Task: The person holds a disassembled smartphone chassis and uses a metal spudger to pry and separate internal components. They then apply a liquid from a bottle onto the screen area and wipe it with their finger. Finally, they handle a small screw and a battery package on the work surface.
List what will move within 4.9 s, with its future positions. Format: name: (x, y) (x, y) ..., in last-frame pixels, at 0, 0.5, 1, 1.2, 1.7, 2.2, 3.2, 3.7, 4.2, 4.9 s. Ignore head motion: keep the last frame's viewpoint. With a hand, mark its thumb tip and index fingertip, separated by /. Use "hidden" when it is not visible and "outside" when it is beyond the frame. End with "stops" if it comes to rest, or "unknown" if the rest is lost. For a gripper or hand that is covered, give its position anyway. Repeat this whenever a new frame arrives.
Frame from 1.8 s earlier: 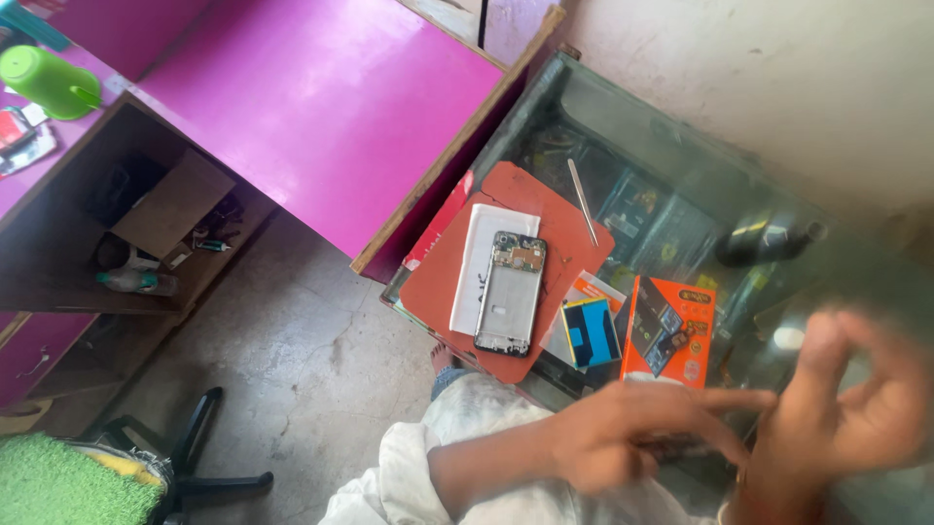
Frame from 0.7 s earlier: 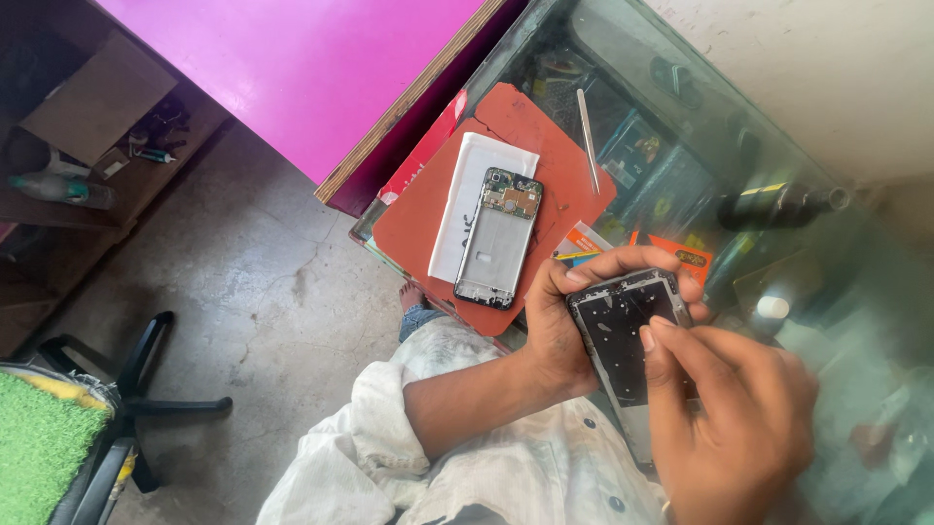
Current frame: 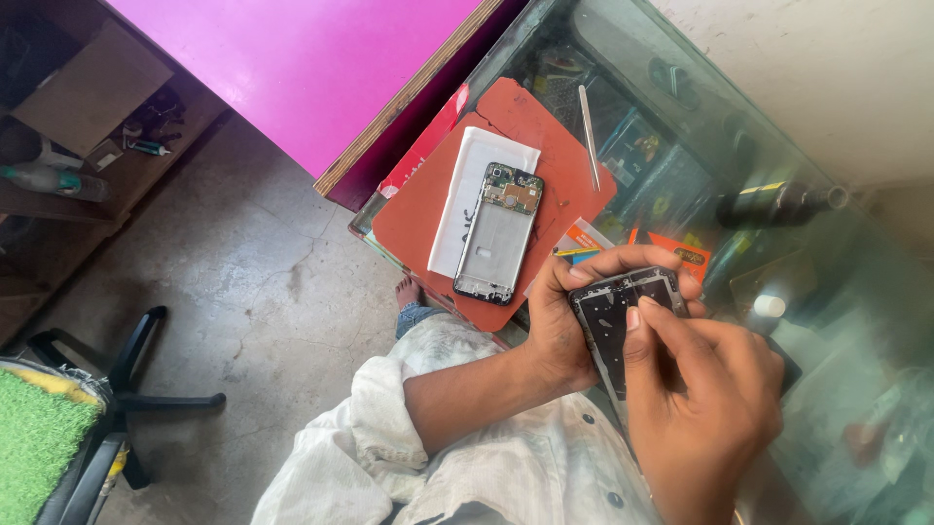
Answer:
black and silver phone display panel: (639, 357) (644, 356) (644, 355) (646, 357) (643, 355) (649, 358) (747, 312) stops
tiny black phone component: hidden hidden hidden hidden hidden hidden (612, 263) (623, 273) (653, 317) (737, 367)
left hand: (582, 271)/(663, 267) (587, 272)/(665, 269) (584, 273)/(664, 271) (582, 272)/(661, 275) (579, 269)/(661, 275) (581, 275)/(661, 270) (558, 213)/(703, 218) (580, 218)/(708, 241) (620, 239)/(730, 301) (710, 407)/(711, 361)
right hand: (633, 325)/(649, 308) (618, 333)/(637, 315) (635, 319)/(653, 309) (620, 328)/(638, 310) (646, 332)/(667, 322) (693, 357)/(715, 345) (790, 368)/(798, 362) (756, 339)/(760, 341) (739, 341)/(739, 331) (746, 368)/(764, 359)

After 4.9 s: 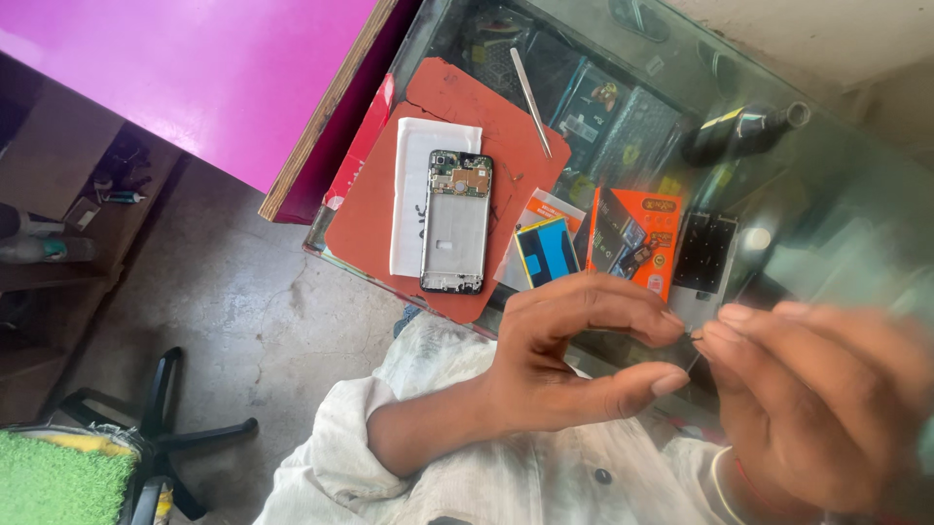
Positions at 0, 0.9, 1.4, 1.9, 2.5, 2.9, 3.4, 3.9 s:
small thin metal blade: hidden hidden hidden hidden hidden (804, 413) (844, 449) (864, 444)
left hand: (665, 385)/(660, 335) (671, 428)/(695, 414) (680, 422)/(693, 388) (686, 439)/(690, 393) (688, 418)/(687, 394) (678, 422)/(682, 389) (684, 444)/(694, 402) (692, 460)/(708, 389)
right hand: (706, 334)/(720, 323) (738, 438)/(721, 399) (737, 413)/(766, 386) (860, 492)/(857, 460) (828, 460)/(882, 436) (805, 450)/(857, 433) (777, 442)/(860, 433) (785, 449)/(878, 461)

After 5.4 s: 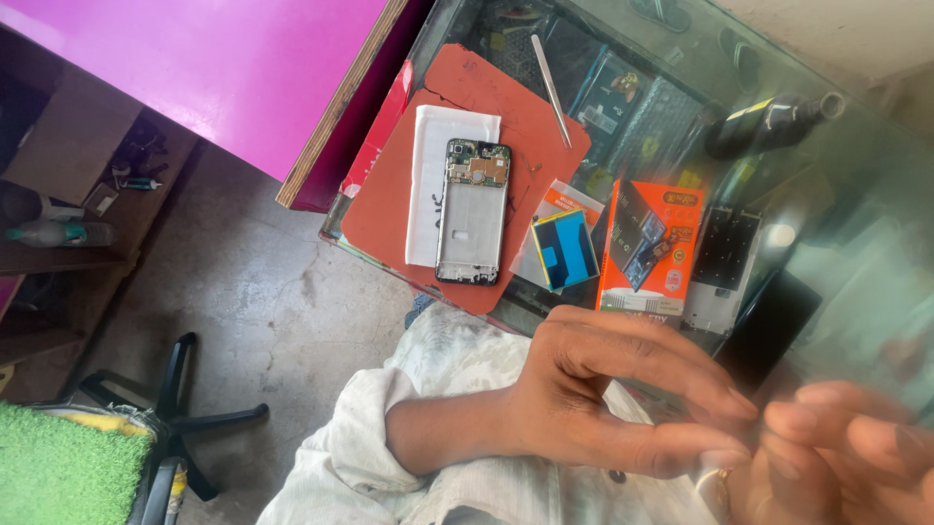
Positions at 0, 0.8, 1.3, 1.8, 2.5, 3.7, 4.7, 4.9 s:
small thin metal blade: (911, 442) (826, 371) hidden hidden hidden hidden (767, 332) (758, 317)
tiny black phone component: hidden hidden hidden hidden (704, 347) (714, 347) (718, 335) (719, 334)
left hand: (711, 460)/(716, 417) (698, 417)/(705, 408) (688, 378)/(689, 369) (685, 371)/(678, 361) (682, 367)/(678, 358) (684, 364)/(677, 355) (685, 363)/(687, 345) (684, 356)/(694, 344)
right hand: (793, 439)/(856, 437) (790, 396)/(839, 355) (768, 418)/(797, 422) (716, 387)/(761, 380) (711, 386)/(754, 374) (719, 386)/(762, 368) (763, 376)/(789, 367) (757, 371)/(778, 347)

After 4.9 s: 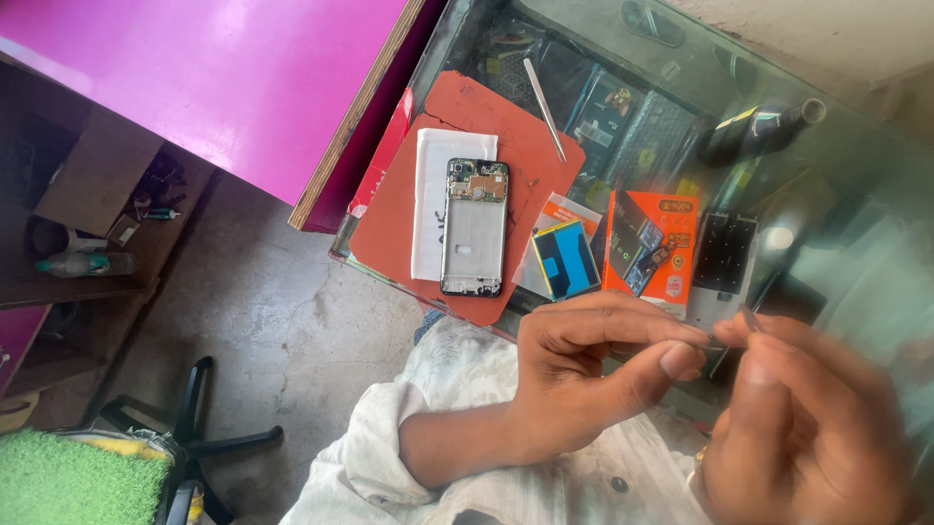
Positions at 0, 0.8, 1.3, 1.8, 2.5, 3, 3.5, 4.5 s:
small thin metal blade: (752, 321) (723, 334) (723, 326) (724, 324) (710, 275) (655, 272) (665, 283) hidden
left hand: (676, 361)/(686, 349) (664, 360)/(685, 357) (681, 373)/(686, 354) (673, 377)/(673, 348) (558, 274)/(551, 245) (529, 253)/(522, 234) (526, 248)/(519, 231) (468, 238)/(459, 225)
right hand: (753, 374)/(771, 350) (728, 372)/(752, 354) (731, 366)/(749, 349) (730, 364)/(748, 344) (720, 310)/(739, 299) (651, 292)/(662, 279) (652, 304)/(660, 288) (731, 300)/(738, 296)

